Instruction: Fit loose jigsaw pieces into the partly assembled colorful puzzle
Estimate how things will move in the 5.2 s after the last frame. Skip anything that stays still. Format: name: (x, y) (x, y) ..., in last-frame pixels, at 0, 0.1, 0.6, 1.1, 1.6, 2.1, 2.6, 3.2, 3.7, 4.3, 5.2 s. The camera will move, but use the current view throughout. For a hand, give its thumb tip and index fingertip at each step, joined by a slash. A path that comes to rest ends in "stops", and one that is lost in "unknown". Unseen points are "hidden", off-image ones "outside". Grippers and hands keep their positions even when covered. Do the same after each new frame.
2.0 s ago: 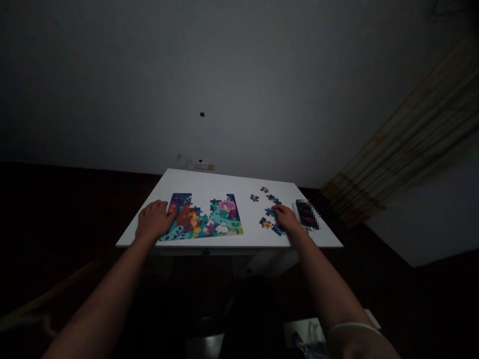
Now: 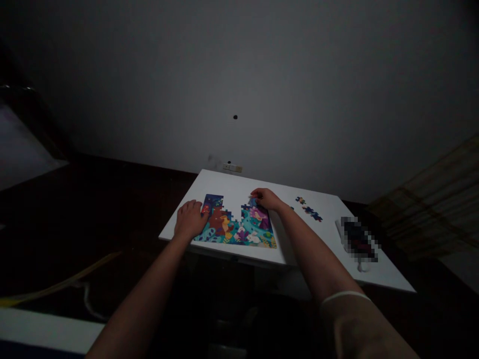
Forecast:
right hand: (258, 203)/(251, 196) (258, 203)/(251, 197) (250, 199)/(248, 195) (248, 199)/(245, 195) (246, 200)/(244, 195) (248, 203)/(244, 200) (248, 202)/(245, 199) (249, 201)/(245, 198) (250, 205)/(242, 199) (248, 203)/(245, 199) (295, 237)/(292, 235)

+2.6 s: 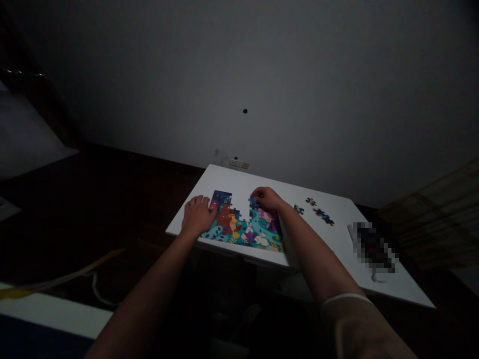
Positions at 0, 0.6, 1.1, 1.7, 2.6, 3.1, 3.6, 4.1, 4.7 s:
right hand: (255, 201)/(252, 197) (257, 199)/(253, 196) (258, 203)/(250, 197) (256, 202)/(252, 197) (305, 240)/(302, 237) stops

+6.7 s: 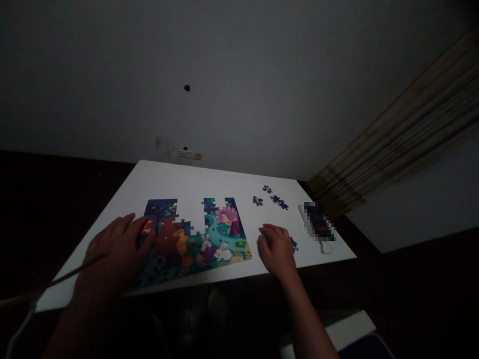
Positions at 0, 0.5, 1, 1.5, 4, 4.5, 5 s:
green patterned jigsaw piece: (257, 200) (257, 200) (256, 202) (209, 204) hidden (220, 205) (211, 200)
right hand: (263, 236)/(258, 230) (265, 213)/(259, 205) (257, 206)/(253, 201) (211, 209)/(210, 206) unknown

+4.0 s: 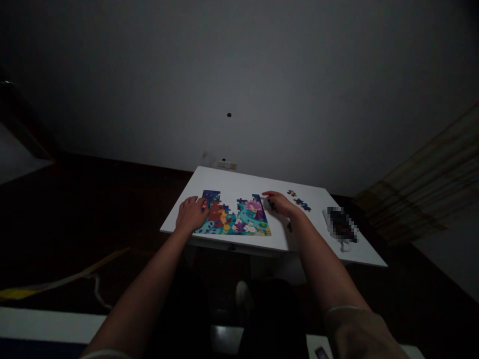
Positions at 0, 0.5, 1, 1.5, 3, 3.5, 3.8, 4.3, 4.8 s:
green patterned jigsaw piece: hidden (250, 198) (243, 194) stops
dark blue jigsaw edge piece: (309, 236) (309, 236) (309, 236) (309, 236) (309, 236) (309, 236) (306, 230) (257, 194) (249, 194)

